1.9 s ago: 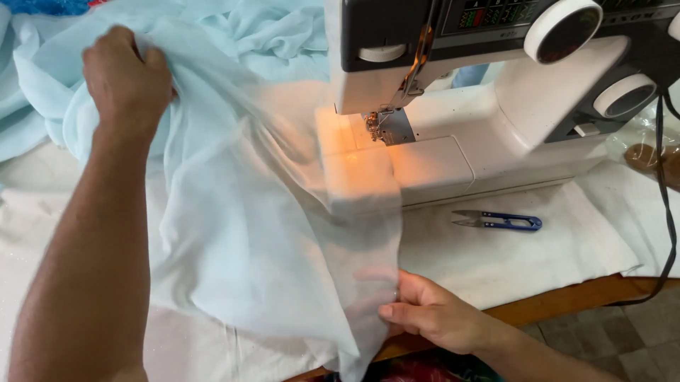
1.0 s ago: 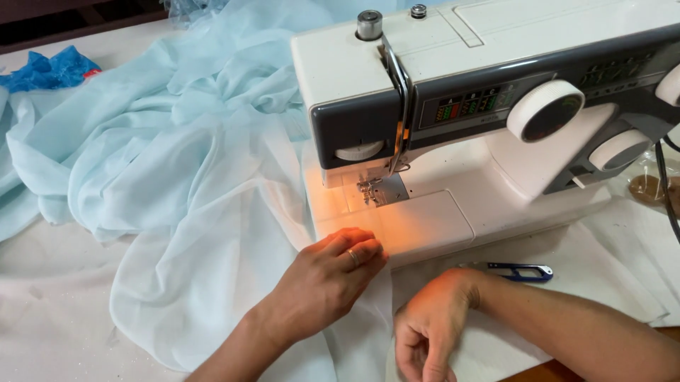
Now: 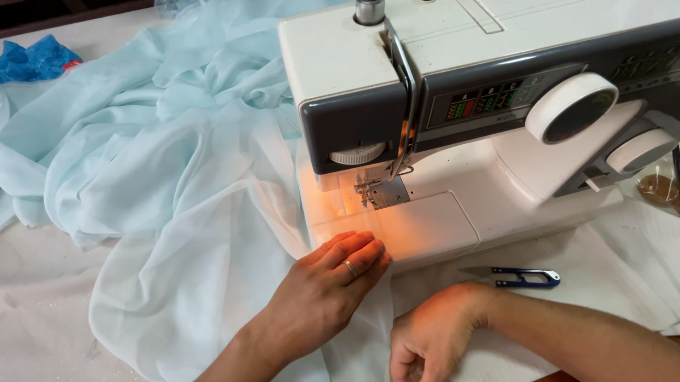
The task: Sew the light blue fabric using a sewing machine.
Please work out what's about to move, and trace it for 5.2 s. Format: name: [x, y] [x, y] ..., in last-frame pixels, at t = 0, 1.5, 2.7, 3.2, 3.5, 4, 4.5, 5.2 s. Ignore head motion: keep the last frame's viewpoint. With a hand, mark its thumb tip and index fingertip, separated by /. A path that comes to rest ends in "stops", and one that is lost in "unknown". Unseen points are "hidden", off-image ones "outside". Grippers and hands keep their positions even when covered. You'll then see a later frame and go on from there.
left hand: [373, 270]/[389, 254] [364, 266]/[388, 249] [365, 267]/[389, 245] [370, 271]/[391, 253] [369, 269]/[390, 250] [365, 270]/[390, 246] [366, 266]/[388, 241] [369, 269]/[392, 247]
right hand: outside/[434, 381] [416, 168]/[442, 188] [415, 168]/[433, 187] [417, 168]/[441, 186] [416, 168]/[439, 187] [417, 170]/[425, 182] [418, 169]/[433, 185] [418, 170]/[428, 181]

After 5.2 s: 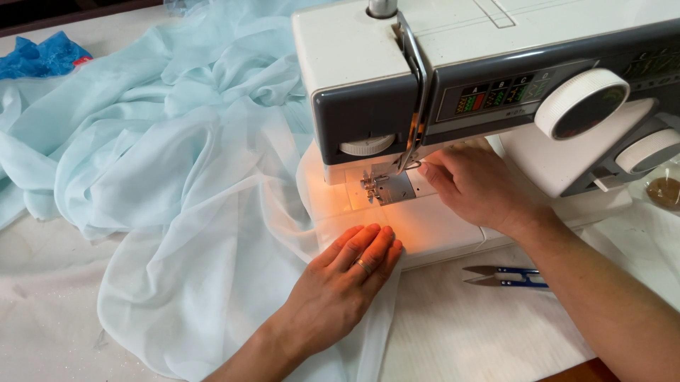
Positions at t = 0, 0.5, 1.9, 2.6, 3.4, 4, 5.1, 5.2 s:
left hand: [376, 266]/[399, 244] [384, 265]/[398, 253] [375, 264]/[397, 241] [345, 234]/[348, 224] [340, 202]/[327, 207] [342, 195]/[318, 210] [334, 199]/[325, 202] [338, 201]/[322, 207]
right hand: [426, 169]/[435, 181] [423, 168]/[436, 183] [424, 168]/[441, 186] [388, 223]/[390, 200] [367, 259]/[368, 241] stops

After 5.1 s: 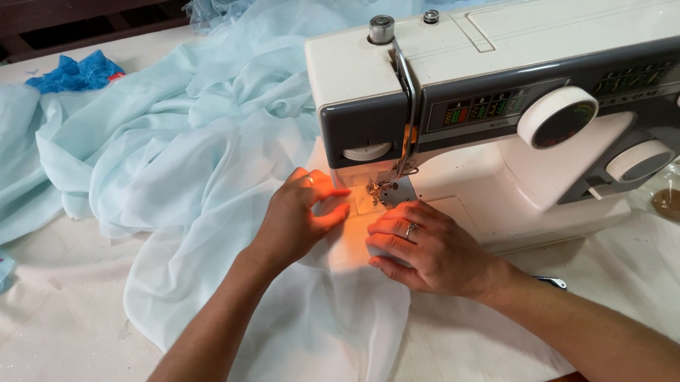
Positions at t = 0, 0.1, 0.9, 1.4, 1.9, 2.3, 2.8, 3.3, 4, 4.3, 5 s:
left hand: [342, 204]/[334, 207] [346, 206]/[331, 211] [350, 200]/[329, 213] [346, 198]/[328, 209] [332, 190]/[333, 196] [195, 201]/[199, 193] [136, 213]/[132, 178] [266, 162]/[262, 160] [99, 228]/[85, 268] [22, 318]/outside [389, 264]/[398, 243]
right hand: [370, 262]/[373, 243] [371, 262]/[374, 244] [369, 262]/[372, 244] [370, 262]/[372, 243] [371, 262]/[374, 244] [372, 253]/[371, 239] [370, 254]/[370, 240] [371, 256]/[370, 238] [374, 251]/[373, 236] [371, 252]/[372, 236] [417, 181]/[420, 170]

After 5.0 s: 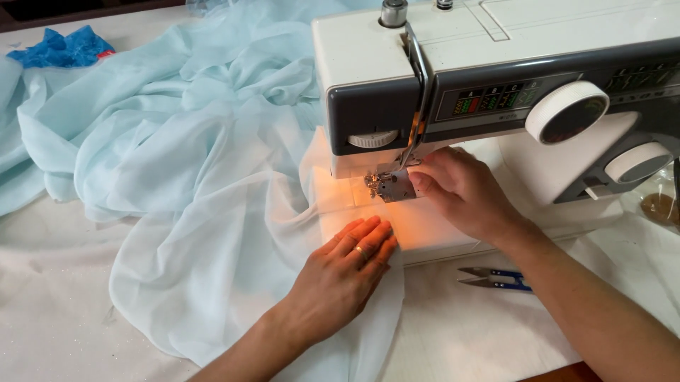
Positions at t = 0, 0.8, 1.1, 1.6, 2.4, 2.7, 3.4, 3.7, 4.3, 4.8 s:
left hand: [386, 261]/[395, 240] [374, 260]/[394, 250] [367, 260]/[397, 248] [360, 265]/[398, 245] [372, 263]/[397, 252] [374, 264]/[397, 251] [376, 263]/[398, 250] [372, 263]/[398, 250] [382, 266]/[399, 247] [393, 268]/[398, 244]
right hand: [417, 177]/[419, 166] [420, 178]/[437, 190] stops

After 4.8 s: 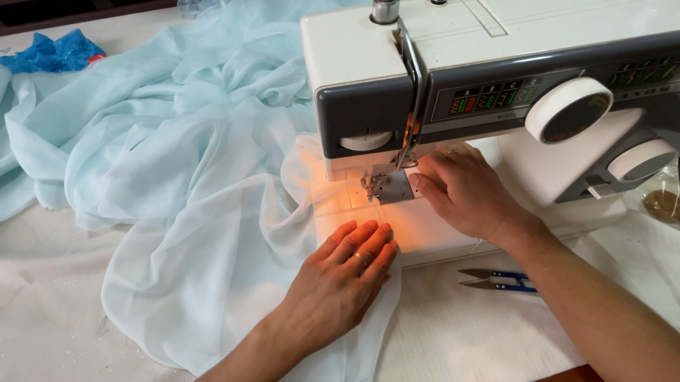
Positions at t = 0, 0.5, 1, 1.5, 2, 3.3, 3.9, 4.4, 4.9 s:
left hand: [390, 271]/[394, 246] [390, 270]/[394, 241] [381, 262]/[394, 236] [373, 266]/[397, 246] [375, 266]/[389, 252] [374, 259]/[389, 243] [373, 256]/[395, 237] [372, 260]/[392, 241] [379, 262]/[396, 249]
right hand: [416, 178]/[433, 190] [416, 177]/[436, 189] [417, 178]/[432, 190] [417, 178]/[434, 189] [416, 177]/[431, 190] [408, 248]/[415, 235] [423, 169]/[443, 179] [424, 169]/[440, 176] [424, 170]/[436, 174]

